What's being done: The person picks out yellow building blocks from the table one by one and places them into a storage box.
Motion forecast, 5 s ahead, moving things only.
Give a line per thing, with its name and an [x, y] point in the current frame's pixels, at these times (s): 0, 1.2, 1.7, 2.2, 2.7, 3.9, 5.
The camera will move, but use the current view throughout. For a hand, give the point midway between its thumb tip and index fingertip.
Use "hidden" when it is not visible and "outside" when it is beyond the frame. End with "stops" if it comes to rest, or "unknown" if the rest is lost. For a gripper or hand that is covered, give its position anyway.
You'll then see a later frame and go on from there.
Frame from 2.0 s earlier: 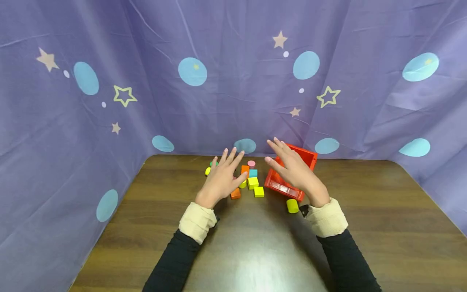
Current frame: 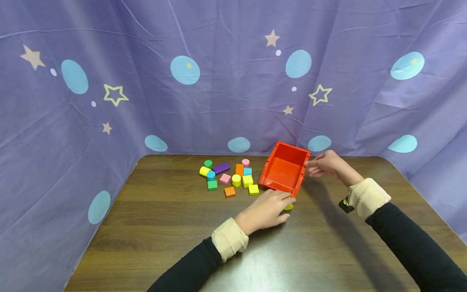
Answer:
yellow cylinder block: [289, 207] [290, 206] [288, 208] [283, 210] [281, 210] [281, 199] [289, 174]
left hand: [287, 208] [284, 209] [282, 207] [275, 208] [272, 208] [274, 200] [278, 175]

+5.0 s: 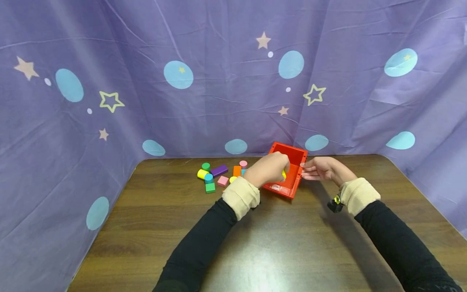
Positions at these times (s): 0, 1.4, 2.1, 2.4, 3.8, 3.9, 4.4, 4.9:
yellow cylinder block: [283, 174] [283, 167] [286, 165] [289, 166] hidden hidden hidden [293, 173]
left hand: [274, 176] [280, 167] [282, 164] [288, 165] [286, 173] stops

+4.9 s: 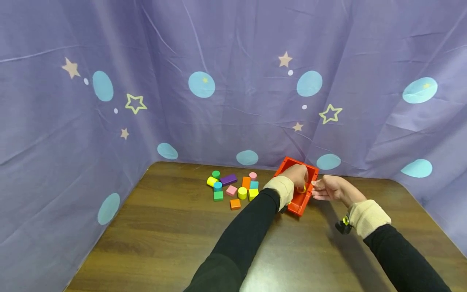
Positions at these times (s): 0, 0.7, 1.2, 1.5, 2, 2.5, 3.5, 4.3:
left hand: [299, 185] [296, 181] [296, 174] [290, 170] [277, 167] [261, 168] [253, 180] [253, 190]

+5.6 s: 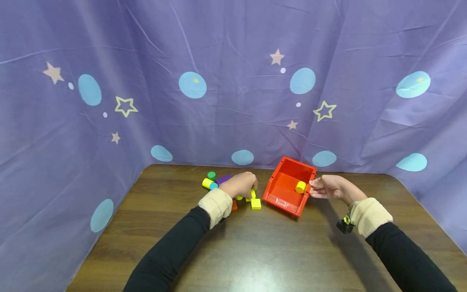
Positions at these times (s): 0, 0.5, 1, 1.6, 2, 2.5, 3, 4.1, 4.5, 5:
yellow cube block: [251, 195] [252, 195] [251, 196] [251, 195] [251, 190] [257, 178] [274, 169] [291, 168] [292, 170] [292, 172]
left hand: [247, 195] [244, 196] [245, 196] [244, 194] [247, 189] [255, 178] [272, 168] [287, 169] [286, 170] [286, 172]

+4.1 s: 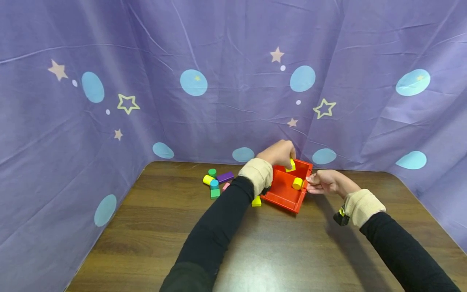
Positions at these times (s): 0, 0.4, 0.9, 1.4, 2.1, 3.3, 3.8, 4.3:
yellow cube block: [290, 165] [291, 167] [292, 170] [290, 173] [289, 175] hidden hidden hidden

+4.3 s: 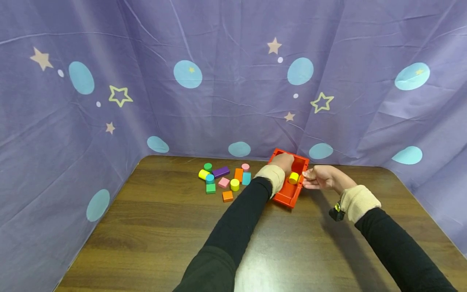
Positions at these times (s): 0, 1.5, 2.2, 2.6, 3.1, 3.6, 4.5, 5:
left hand: [284, 169] [271, 151] [263, 155] [252, 166] [249, 184] [247, 197] stops

